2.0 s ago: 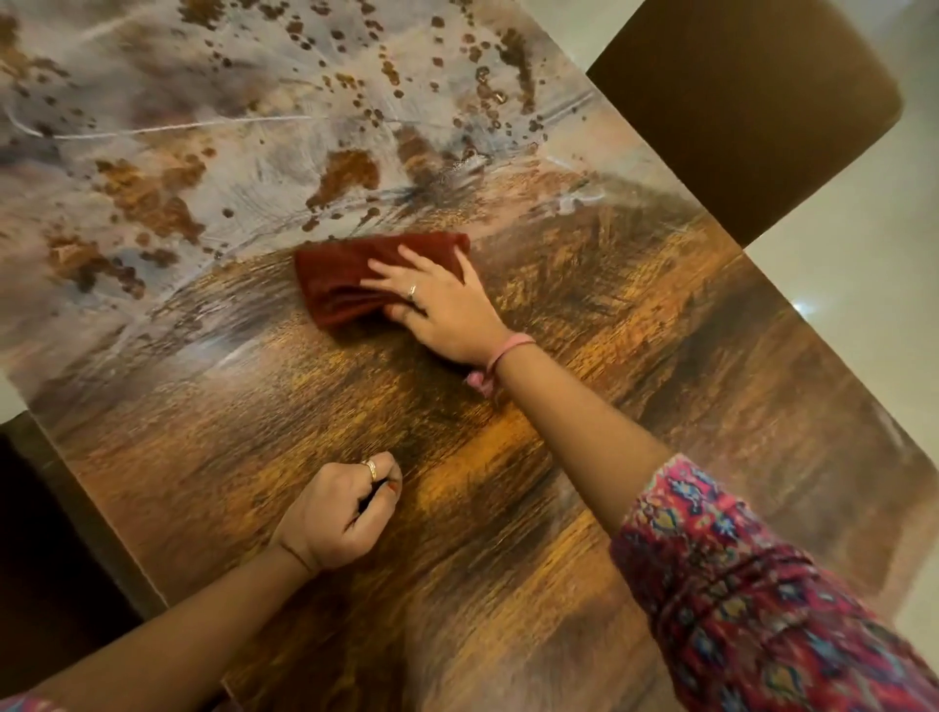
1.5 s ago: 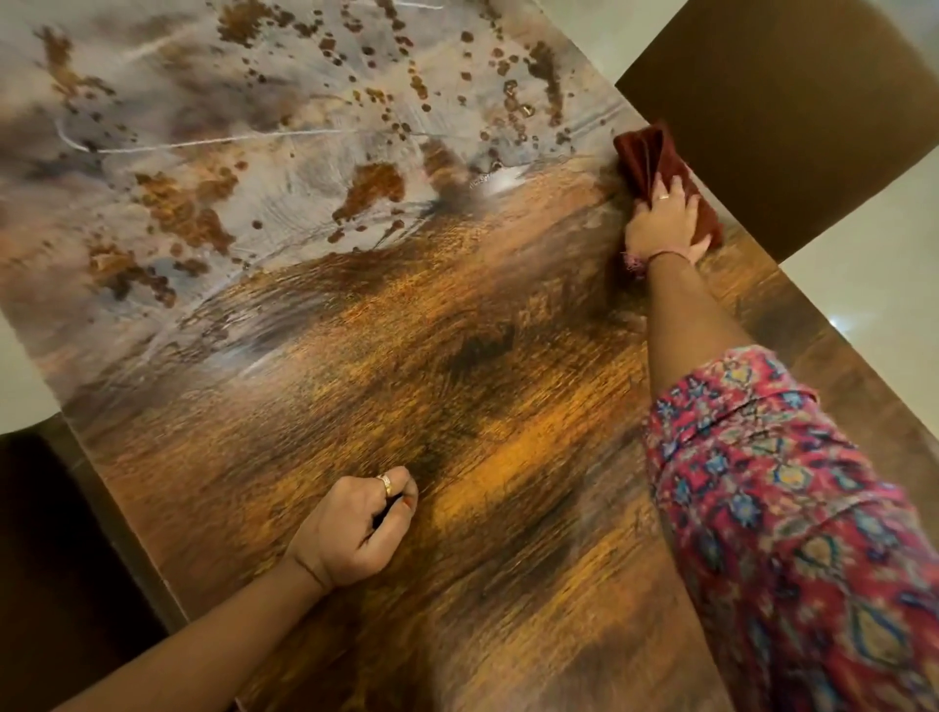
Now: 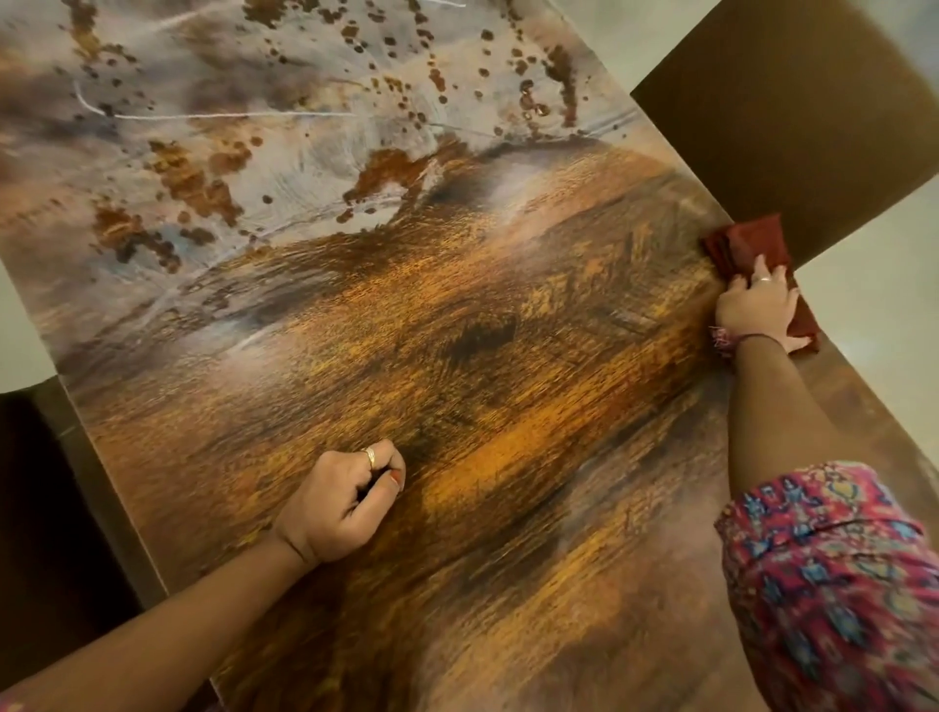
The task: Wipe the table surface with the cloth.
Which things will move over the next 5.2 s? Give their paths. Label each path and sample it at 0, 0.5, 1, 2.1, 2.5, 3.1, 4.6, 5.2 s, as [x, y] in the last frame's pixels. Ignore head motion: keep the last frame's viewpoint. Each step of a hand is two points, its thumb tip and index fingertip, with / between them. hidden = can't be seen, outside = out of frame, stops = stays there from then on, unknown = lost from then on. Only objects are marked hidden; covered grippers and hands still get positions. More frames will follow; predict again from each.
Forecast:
folded dark red cloth: [760, 279] [616, 146] [364, 270] [570, 115] [589, 109] [411, 178] [168, 569] [25, 388]
left hand: [401, 464]/[399, 489] [406, 463]/[402, 489] [407, 463]/[410, 486] [410, 319]/[411, 339] [415, 315]/[414, 337] [412, 330]/[404, 349] outside outside
right hand: [742, 277]/[756, 256] [588, 148]/[599, 123] [358, 303]/[328, 270] [545, 112]/[551, 85] [574, 111]/[577, 86] [387, 203]/[377, 167] [138, 609]/[135, 546] outside/[35, 329]

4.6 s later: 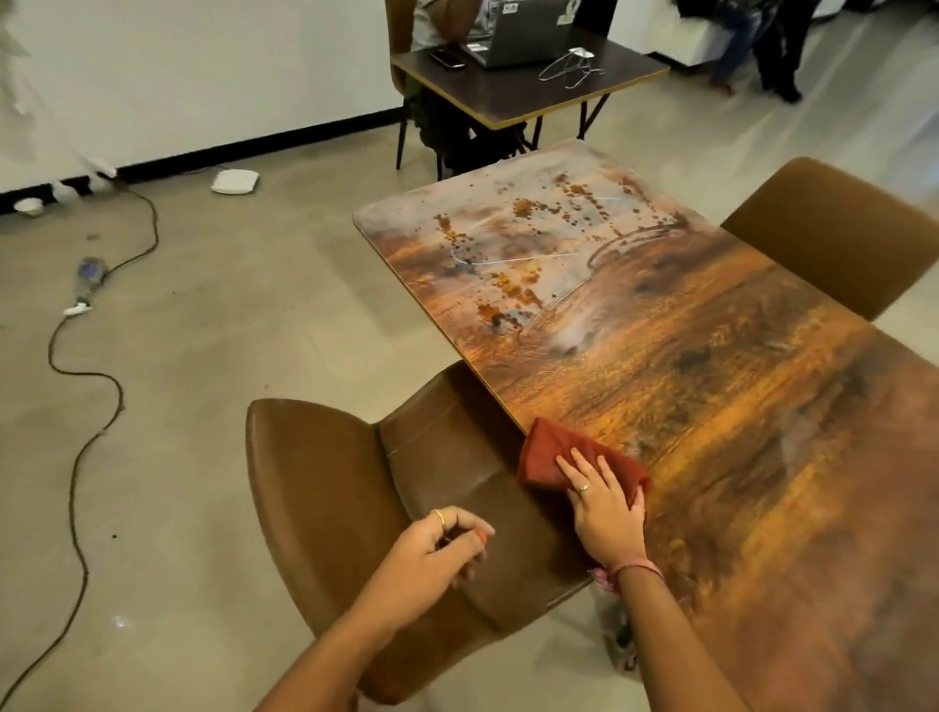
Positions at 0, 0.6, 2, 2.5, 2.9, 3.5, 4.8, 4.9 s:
folded dark red cloth: [582, 464] [496, 376] [436, 311] [418, 244] [502, 293] [387, 223] [418, 188] [391, 205]
left hand: [479, 535]/[493, 536] [258, 434]/[267, 440] [324, 272]/[333, 273] [343, 227]/[350, 229] [358, 196]/[364, 193] [359, 178]/[363, 172] [359, 174]/[365, 172] [370, 173]/[375, 171]
right hand: [568, 488]/[557, 456] [475, 376]/[488, 352] [432, 328]/[437, 307] [394, 245]/[418, 236] [485, 296]/[511, 290] [358, 235]/[377, 218] [394, 197]/[413, 185] [367, 219]/[382, 200]

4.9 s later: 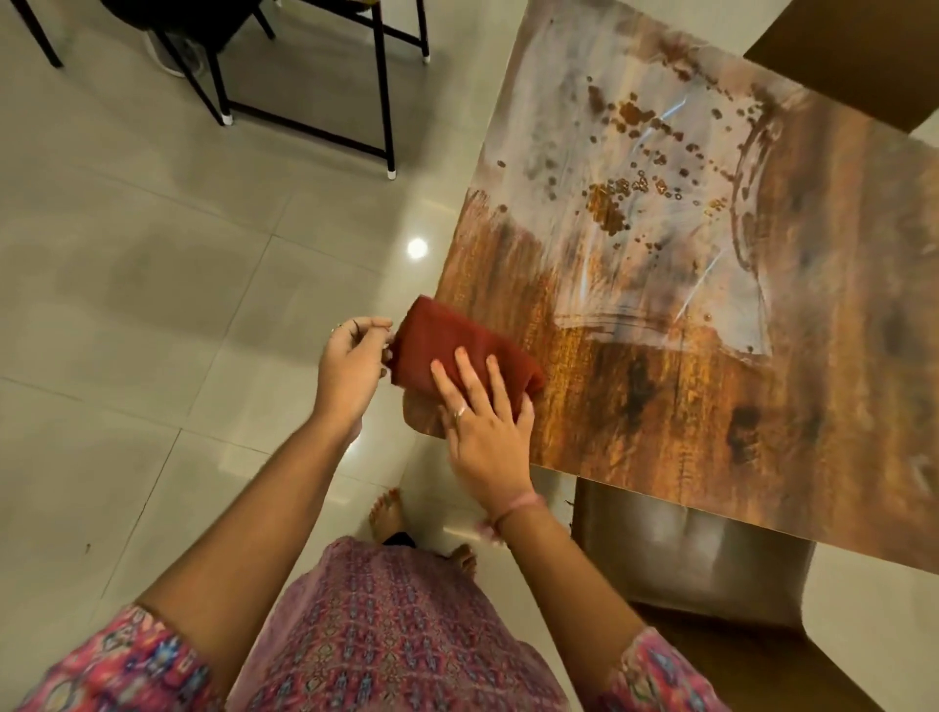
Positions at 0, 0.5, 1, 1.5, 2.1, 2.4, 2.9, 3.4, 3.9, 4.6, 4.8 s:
folded dark red cloth: [465, 361] [614, 292] [584, 255] [723, 313] [792, 259] [552, 291] [645, 180] [526, 144] [482, 256] [473, 289] [462, 335]
left hand: [381, 329]/[391, 322] [488, 274]/[444, 256] [452, 237]/[436, 259] [443, 243]/[435, 260] [448, 241]/[440, 257] [456, 241]/[451, 253] [457, 242]/[459, 253] [441, 246]/[460, 246] [428, 237]/[461, 244] [413, 207]/[460, 227] [421, 205]/[459, 232]
right hand: [447, 414]/[442, 362] [581, 315]/[596, 280] [567, 282]/[571, 242] [697, 307]/[726, 287] [757, 261]/[795, 246] [531, 319]/[525, 276] [623, 193]/[632, 154] [526, 159]/[508, 122] [472, 288]/[448, 244] [459, 325]/[440, 277] [465, 365]/[431, 324]

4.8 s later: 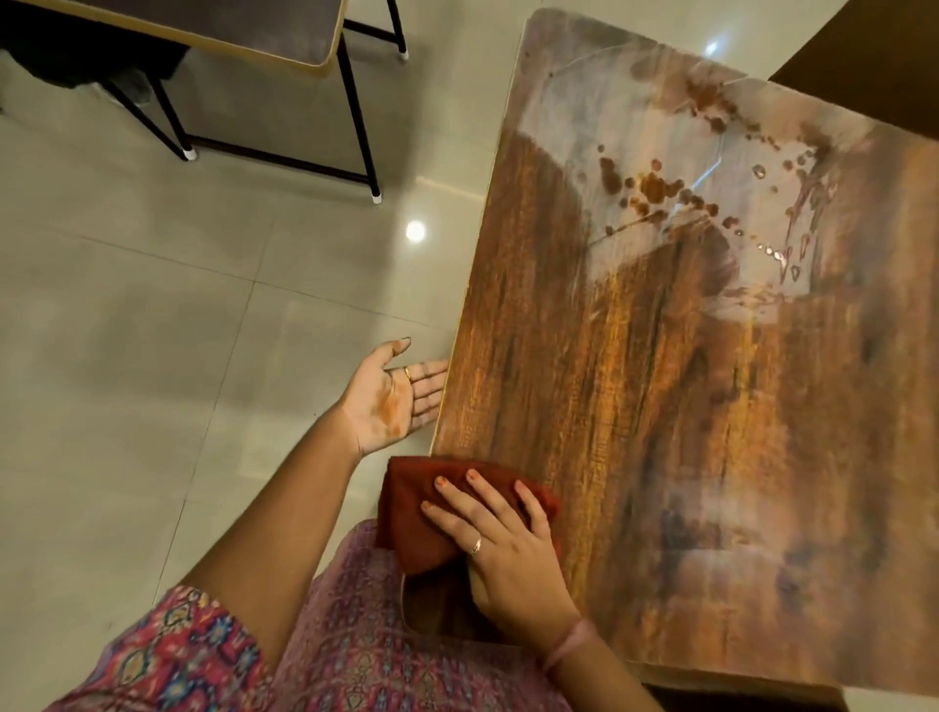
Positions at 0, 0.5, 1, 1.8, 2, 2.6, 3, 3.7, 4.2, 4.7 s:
folded dark red cloth: [465, 514] [648, 189] [609, 316] [791, 241] [679, 327] [631, 250] [819, 193] [610, 89] [551, 125] [542, 126]
left hand: [406, 341]/[454, 367] [484, 295]/[474, 289] [537, 270]/[494, 239] [531, 261]/[490, 237] [534, 261]/[489, 236] [542, 267]/[500, 237] [545, 264]/[503, 233] stops
right hand: [471, 555]/[428, 505] [619, 205]/[641, 164] [583, 345]/[575, 309] [779, 246]/[796, 213] [670, 365]/[664, 316] [621, 292]/[597, 253] [795, 184]/[815, 157] [588, 103]/[578, 69] [535, 137]/[513, 111] [527, 141]/[509, 104]

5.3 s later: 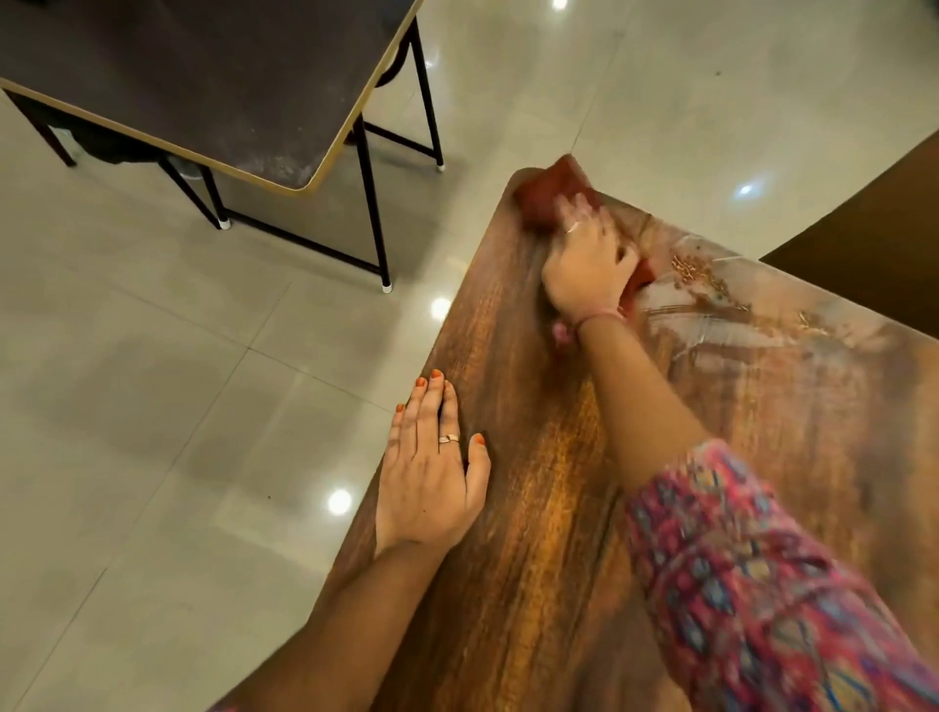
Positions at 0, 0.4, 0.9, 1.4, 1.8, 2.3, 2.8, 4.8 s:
folded dark red cloth: [582, 235] [544, 299] [576, 375] [636, 359] [700, 302] [702, 255] [687, 262] hidden
left hand: [478, 434]/[446, 375] [478, 433]/[446, 381] [471, 434]/[442, 384] [566, 401]/[558, 356] [577, 390]/[561, 358] stops
right hand: [556, 239]/[556, 202] [521, 324]/[522, 282] [555, 394]/[565, 348] [614, 380]/[616, 334] [680, 311]/[687, 271] [677, 249]/[683, 221] [657, 262]/[666, 230] unknown

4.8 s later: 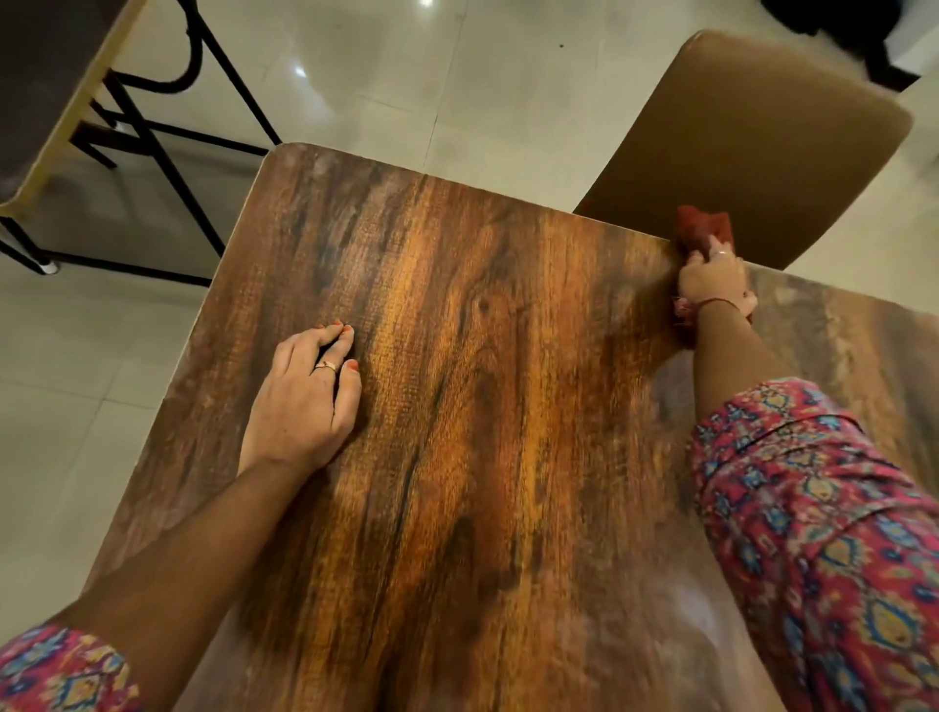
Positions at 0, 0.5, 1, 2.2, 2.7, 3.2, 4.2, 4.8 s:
folded dark red cloth: hidden [477, 299] [611, 270] [378, 224] [204, 285] [241, 237] [123, 710] [185, 591]
left hand: [349, 362]/[339, 335] [350, 362]/[340, 333] [349, 360]/[339, 331] [135, 433]/[142, 398] [87, 406]/[156, 410] [70, 436]/[154, 436] [26, 615]/[66, 634] [20, 627]/[74, 630]

